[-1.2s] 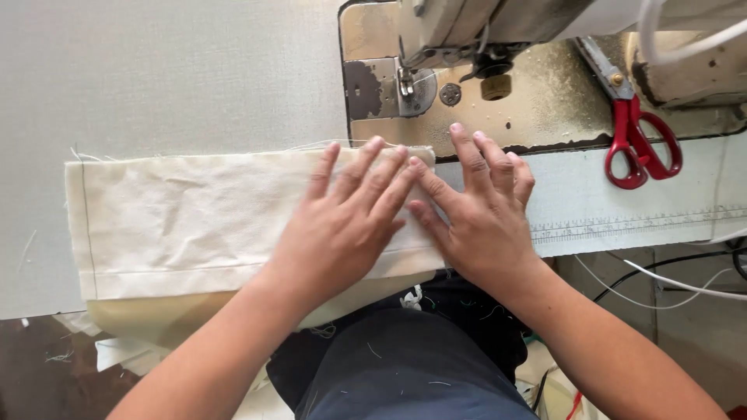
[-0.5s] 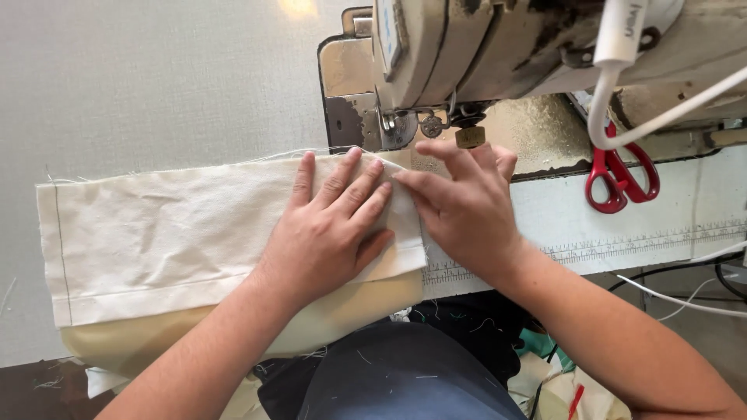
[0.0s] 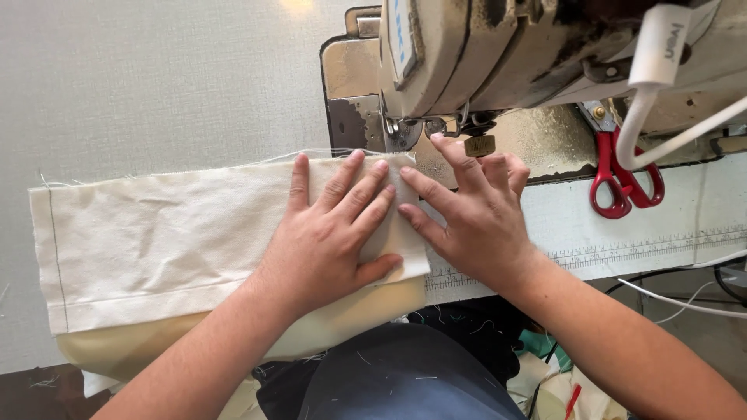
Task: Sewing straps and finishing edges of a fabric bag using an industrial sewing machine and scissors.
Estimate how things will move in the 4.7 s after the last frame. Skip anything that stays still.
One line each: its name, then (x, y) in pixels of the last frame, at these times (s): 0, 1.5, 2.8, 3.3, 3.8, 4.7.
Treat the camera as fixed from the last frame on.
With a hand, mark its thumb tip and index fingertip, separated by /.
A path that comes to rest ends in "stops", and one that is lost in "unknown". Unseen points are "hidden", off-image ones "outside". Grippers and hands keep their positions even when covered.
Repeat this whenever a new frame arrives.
cream and white fabric bag panel: (231, 287) (226, 248) (223, 199) (221, 198) (163, 292) (228, 363)
red-handled scissors: (608, 140) (608, 140) (608, 140) (608, 140) (608, 140) (506, 364)
left hand: (404, 259)/(391, 184) (393, 207)/(384, 123) (398, 145)/(371, 65) (398, 155)/(368, 66) (326, 205)/(270, 119) (353, 267)/(312, 190)
right hand: (399, 202)/(404, 173) (659, 164)/(719, 137) unknown

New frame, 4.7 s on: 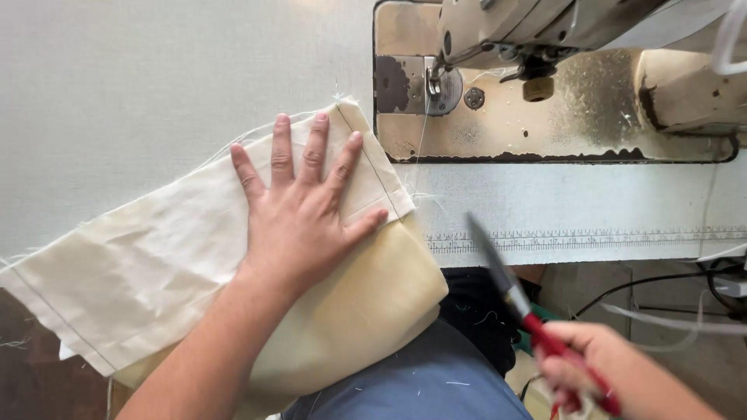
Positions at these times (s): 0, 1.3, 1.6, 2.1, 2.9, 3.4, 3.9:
cream and white fabric bag panel: (251, 297) (282, 324) (281, 324) (286, 324) (294, 317) (299, 313) (316, 316)
red-handled scissors: (531, 321) (433, 278) (434, 280) (410, 244) (434, 279) (438, 242) (614, 114)
left hand: (388, 213)/(359, 131) (399, 250)/(358, 176) (396, 251)/(355, 177) (400, 250)/(358, 178) (318, 147)/(318, 146) (253, 129)/(240, 108) (301, 249)/(265, 251)
right hand: (531, 365)/(531, 372) (435, 344)/(459, 345) (437, 343)/(468, 344) (416, 300)/(422, 308) (458, 323)/(467, 334) (443, 290)/(467, 299) (598, 158)/(603, 156)

